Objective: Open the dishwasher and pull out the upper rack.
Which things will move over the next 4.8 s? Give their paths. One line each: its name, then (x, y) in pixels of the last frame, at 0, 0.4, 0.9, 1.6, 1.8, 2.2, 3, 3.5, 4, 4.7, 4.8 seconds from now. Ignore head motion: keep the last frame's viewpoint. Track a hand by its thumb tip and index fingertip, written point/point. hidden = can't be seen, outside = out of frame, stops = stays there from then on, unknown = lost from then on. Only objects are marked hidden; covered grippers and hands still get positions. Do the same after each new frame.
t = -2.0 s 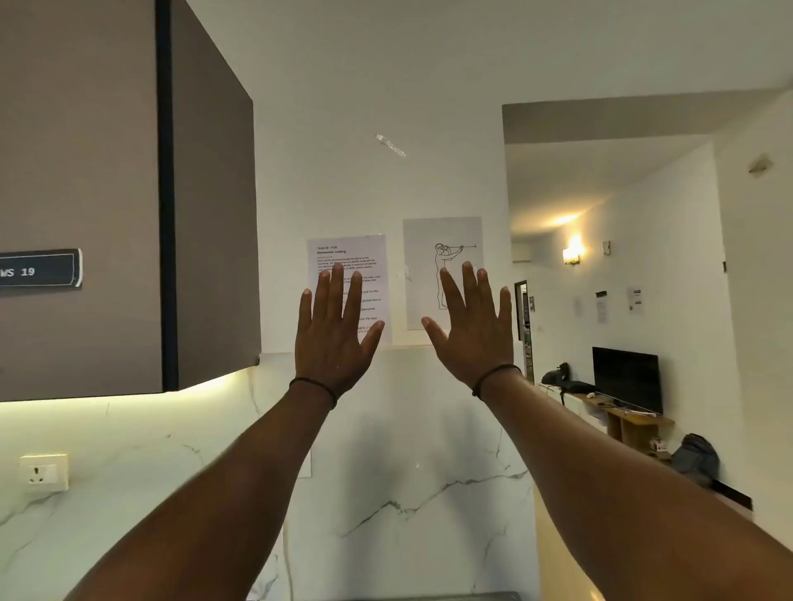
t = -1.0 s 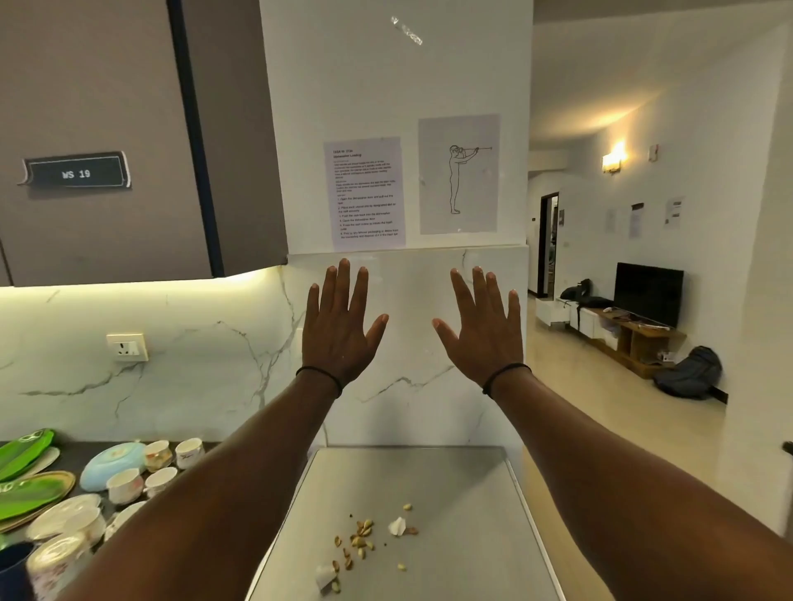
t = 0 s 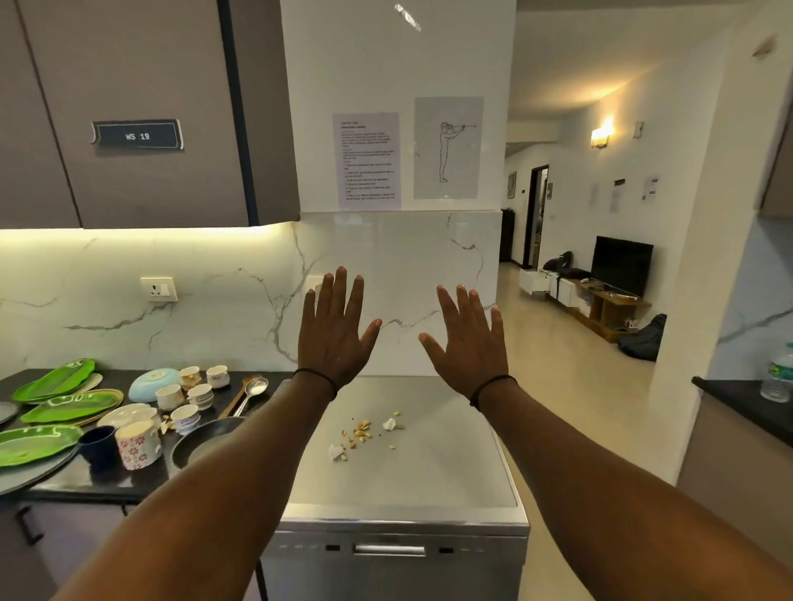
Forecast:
stainless steel dishwasher door: (392, 569) (392, 569) (392, 569) outside outside outside outside outside outside outside outside
left hand: (376, 318)/(353, 278) (380, 377)/(359, 332) (369, 479)/(347, 457) (361, 534)/(371, 545) (354, 534)/(363, 542) (356, 529)/(364, 543) (362, 583)/(342, 560) outside outside outside outside
right hand: (426, 332)/(445, 287) (427, 385)/(446, 339) (403, 484)/(426, 454) (408, 533)/(408, 551) (405, 531)/(404, 542) (407, 530)/(404, 550) (407, 582)/(419, 571) outside outside outside outside

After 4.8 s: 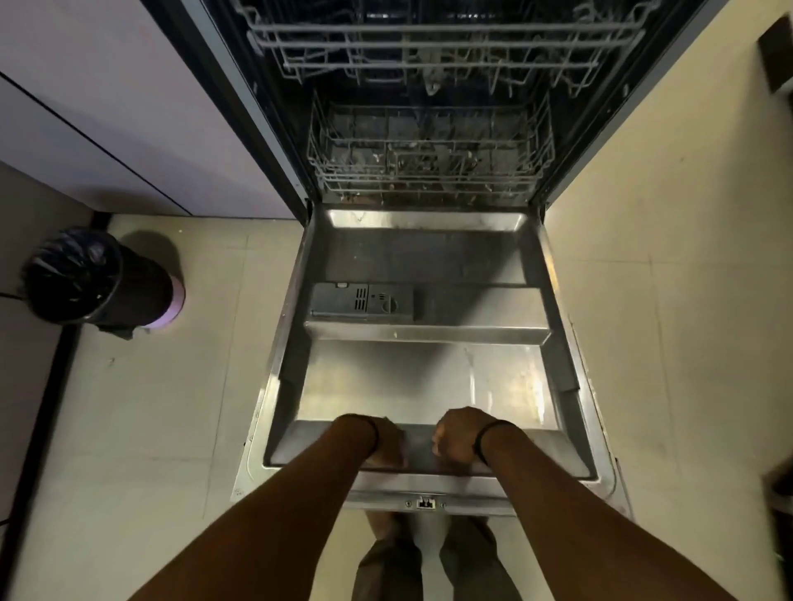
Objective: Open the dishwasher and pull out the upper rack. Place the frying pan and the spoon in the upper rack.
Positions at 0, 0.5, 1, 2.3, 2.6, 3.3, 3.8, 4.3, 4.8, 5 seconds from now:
upper wire dishwasher rack: (440, 37) hidden hidden (434, 55) (437, 100) (434, 186) (436, 249) (431, 260) stops
left hand: (402, 459)/(398, 436) (402, 470)/(398, 432) (397, 477)/(395, 441) (429, 103)/(414, 39) (426, 159)/(413, 116) (407, 343)/(404, 315) (417, 449)/(393, 427) (371, 391)/(356, 360) outside outside
right hand: (435, 445)/(439, 444) (431, 470)/(427, 439) (429, 477)/(423, 443) (468, 104)/(484, 56) (479, 162)/(487, 118) (505, 330)/(502, 329) (516, 452)/(504, 438) (476, 366)/(467, 348) outside outside

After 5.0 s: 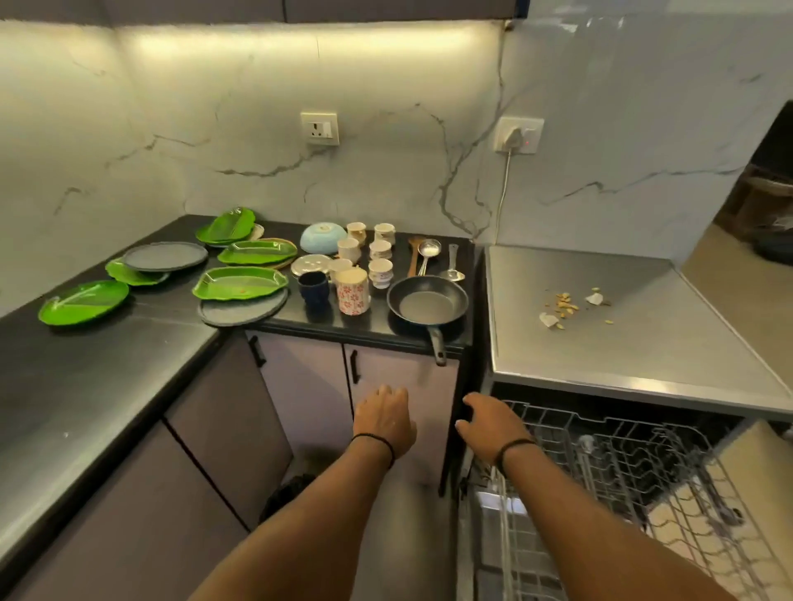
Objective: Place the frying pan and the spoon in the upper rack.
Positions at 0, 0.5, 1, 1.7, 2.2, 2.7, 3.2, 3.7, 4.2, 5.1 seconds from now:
blue frying pan: (428, 301) (428, 301) (423, 296) (482, 309) (641, 438) (682, 488) (630, 471) (645, 476) (636, 484) (640, 469)
left hand: (412, 415)/(402, 402) (387, 361)/(383, 347) (403, 329)/(399, 327) (474, 272)/(466, 275) (575, 392)/(593, 367) (588, 477)/(589, 458) (598, 477)/(592, 459) (635, 493)/(627, 465) (602, 496)/(606, 468) (506, 305)/(499, 313)
right hand: (459, 422)/(465, 407) (423, 359)/(426, 360) (426, 333)/(439, 326) (491, 363)/(497, 367) (625, 511)/(629, 530) (712, 546)/(698, 560) (649, 526)/(658, 533) (656, 521)/(668, 533) (648, 537)/(665, 539) (545, 313)/(544, 331)

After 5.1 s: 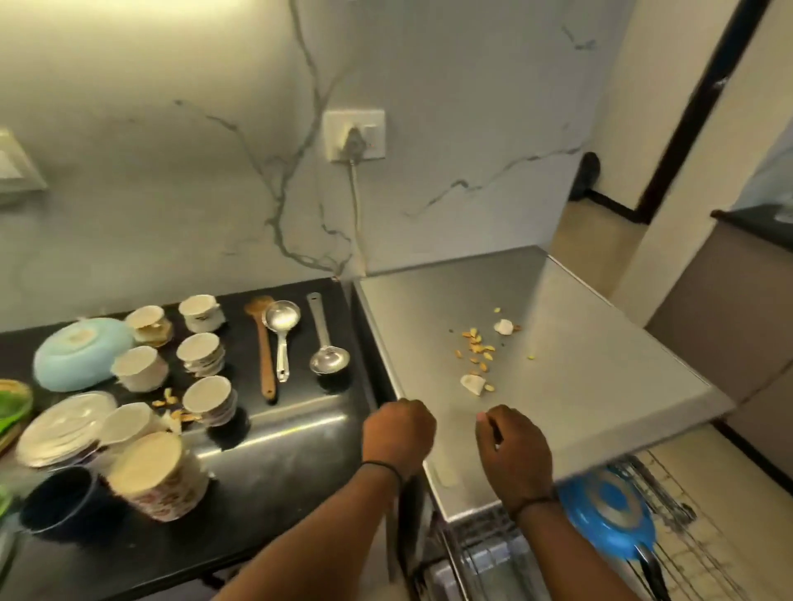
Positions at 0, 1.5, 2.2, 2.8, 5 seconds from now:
long steel ladle: (325, 342) (672, 455) outside outside outside
left hand: (426, 413)/(417, 424) (588, 452)/(602, 426) (670, 583)/(666, 549) (630, 571)/(624, 544) (601, 590)/(597, 567)
right hand: (484, 414)/(491, 437) (779, 485)/(769, 495) outside outside outside

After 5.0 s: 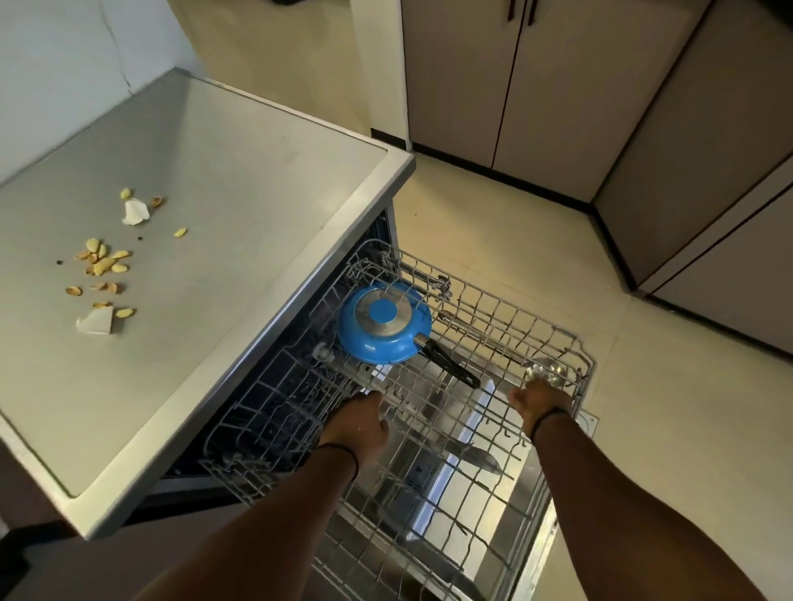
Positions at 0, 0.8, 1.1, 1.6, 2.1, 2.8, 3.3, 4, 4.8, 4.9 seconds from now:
short steel serving spoon: hidden outside outside outside outside (155, 221) (495, 379) (502, 388) (516, 407) (530, 415)
left hand: (384, 416)/(382, 393) (111, 516)/(128, 512) outside outside outside (65, 364)/(71, 365) (437, 450)/(452, 470) (462, 351)/(464, 359) (459, 366)/(457, 363) (458, 364)/(462, 368)
right hand: (530, 390)/(534, 383) outside outside outside outside (32, 302)/(31, 298) (475, 424)/(480, 425) (486, 379)/(481, 379) (492, 394)/(489, 389) (488, 379)/(487, 379)

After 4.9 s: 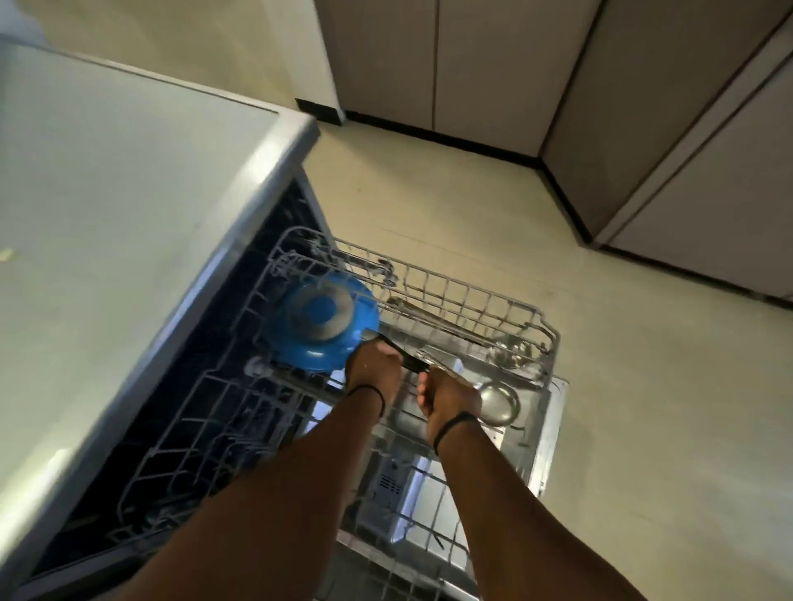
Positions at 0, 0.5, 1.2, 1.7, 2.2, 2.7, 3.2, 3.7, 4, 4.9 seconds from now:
short steel serving spoon: (483, 397) hidden hidden hidden (453, 383) stops
wooden spoon: outside outside outside outside (64, 330) (386, 408) (397, 407) (415, 371) (434, 346) (438, 343)
left hand: (396, 358)/(401, 361) outside outside outside outside (212, 494)/(220, 475) (286, 416)/(304, 406) (309, 356)/(321, 344) (344, 325)/(357, 312) (380, 343)/(396, 310)
right hand: (430, 371)/(428, 372) outside outside outside outside (370, 454)/(361, 468) (401, 415)/(394, 423) (405, 360)/(398, 365) (428, 334)/(423, 340) (438, 342)/(436, 338)

